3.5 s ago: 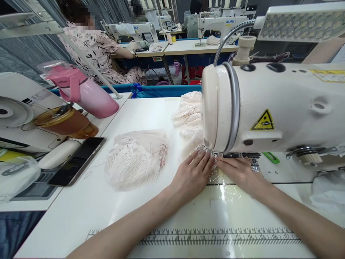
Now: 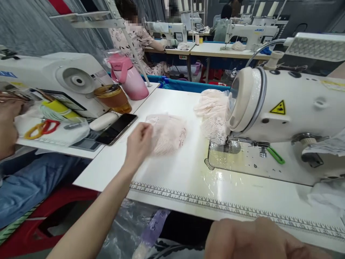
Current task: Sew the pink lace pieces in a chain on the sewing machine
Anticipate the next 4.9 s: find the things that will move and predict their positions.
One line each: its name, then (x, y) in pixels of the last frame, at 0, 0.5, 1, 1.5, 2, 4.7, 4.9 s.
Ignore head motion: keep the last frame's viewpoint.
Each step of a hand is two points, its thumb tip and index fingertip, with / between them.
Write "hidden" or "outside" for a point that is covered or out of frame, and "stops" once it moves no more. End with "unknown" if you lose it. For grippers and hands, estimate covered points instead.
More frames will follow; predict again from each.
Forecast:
pink lace piece: (164, 135) (203, 163) (207, 173) (218, 177) (222, 176) (220, 158) (216, 156)
pink lace piece: hidden (173, 142) (166, 137) (163, 136) stops
left hand: (153, 127)/(152, 130) (223, 177)/(226, 178) (186, 151)/(198, 142) (146, 136)/(160, 135) (219, 189)/(226, 182) (224, 154)/(229, 147) (218, 192)/(222, 163)

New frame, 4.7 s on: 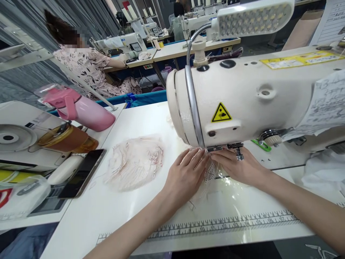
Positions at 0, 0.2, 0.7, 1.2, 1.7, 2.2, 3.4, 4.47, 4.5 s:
pink lace piece: (204, 171) (199, 170) (200, 162) (199, 158) (202, 159) (202, 158) (199, 157) (198, 153) (198, 153)
left hand: (206, 166)/(210, 155) (205, 220)/(204, 180) (197, 171)/(195, 164) (196, 163)/(203, 167) (197, 171)/(210, 158) (203, 171)/(211, 157) (198, 169)/(206, 157) (203, 172)/(208, 155) (202, 172)/(208, 155)
right hand: (225, 158)/(213, 158) (232, 160)/(215, 161) (218, 164)/(214, 165) (220, 162)/(211, 164) (218, 164)/(211, 167) (221, 159)/(215, 162) (217, 164)/(210, 165) (222, 158)/(211, 162) (223, 157)/(211, 163)

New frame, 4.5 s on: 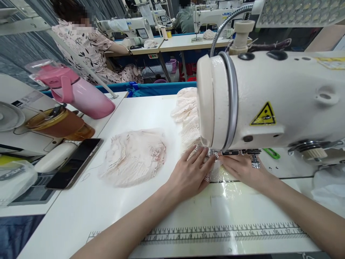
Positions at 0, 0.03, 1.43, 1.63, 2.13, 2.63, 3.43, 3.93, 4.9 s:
left hand: (207, 174)/(214, 157) (207, 174)/(214, 157) (207, 173)/(199, 179) (207, 174)/(199, 182) (208, 178)/(204, 183) (205, 177)/(215, 160) (205, 176)/(215, 158) (208, 176)/(217, 158) (210, 175)/(214, 171)
right hand: (230, 161)/(217, 164) (230, 161)/(217, 165) (222, 173)/(218, 174) (216, 179)/(214, 179) (218, 180)/(215, 185) (216, 180)/(212, 184) (219, 177)/(213, 181) (225, 172)/(220, 178) (221, 169)/(222, 169)

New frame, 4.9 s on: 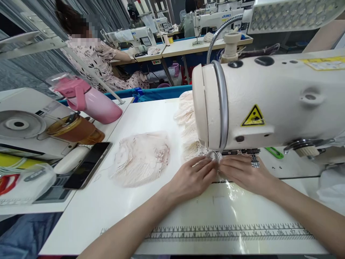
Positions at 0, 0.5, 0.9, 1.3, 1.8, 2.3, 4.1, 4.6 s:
pink lace piece: (201, 153) (201, 150) (200, 148) (199, 147) (197, 145) (197, 146) (195, 135) (197, 138)
left hand: (212, 175)/(216, 172) (209, 169)/(211, 166) (208, 166)/(211, 163) (212, 169)/(218, 159) (214, 169)/(217, 158) (214, 168)/(217, 159) (210, 152)/(209, 147) (153, 158)/(159, 149)
right hand: (223, 169)/(224, 169) (223, 168)/(217, 171) (224, 165)/(216, 165) (229, 160)/(217, 163) (227, 159)/(220, 157) (226, 162)/(219, 158) (233, 159)/(226, 161) (236, 158)/(230, 159)

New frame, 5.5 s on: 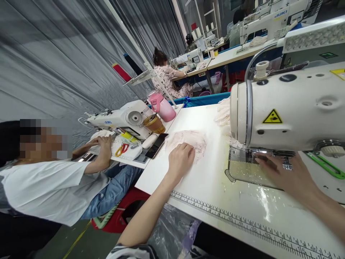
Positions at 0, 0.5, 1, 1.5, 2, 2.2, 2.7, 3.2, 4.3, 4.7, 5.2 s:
pink lace piece: (187, 146) (176, 145) (185, 151) (241, 181) (241, 181) (241, 182) (240, 180) (240, 178) (239, 161) stops
left hand: (193, 149)/(193, 151) (158, 134)/(163, 137) (175, 147)/(176, 149) (240, 157)/(242, 154) (249, 178)/(255, 161) (248, 176)/(252, 159) (248, 174)/(252, 158) (248, 173)/(252, 156) (242, 185)/(242, 173) (253, 177)/(242, 180) (244, 175)/(241, 178)
right hand: (262, 157)/(262, 162) (259, 159)/(260, 159) (262, 157)/(261, 157) (273, 157)/(266, 163) unknown

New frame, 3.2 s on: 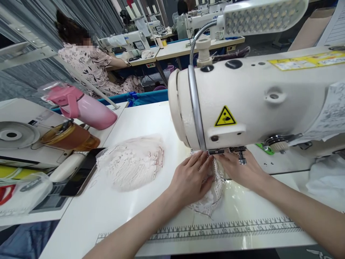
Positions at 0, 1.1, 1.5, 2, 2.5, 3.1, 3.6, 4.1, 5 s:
pink lace piece: (206, 181) (202, 166) (203, 166) (201, 165) (200, 163) (201, 165) (201, 165) (201, 164) (196, 157)
left hand: (213, 176)/(213, 156) (209, 195)/(206, 181) (217, 182)/(209, 187) (209, 182)/(207, 185) (204, 177)/(206, 182) (214, 189)/(210, 174) (210, 182)/(212, 172) (207, 177)/(213, 172) (196, 171)/(205, 162)
right hand: (229, 163)/(213, 157) (220, 177)/(220, 180) (223, 173)/(218, 177) (223, 175)/(217, 178) (219, 177)/(215, 179) (218, 176)/(211, 176) (220, 169)/(215, 170) (220, 169)/(214, 167) (216, 167)/(209, 169)

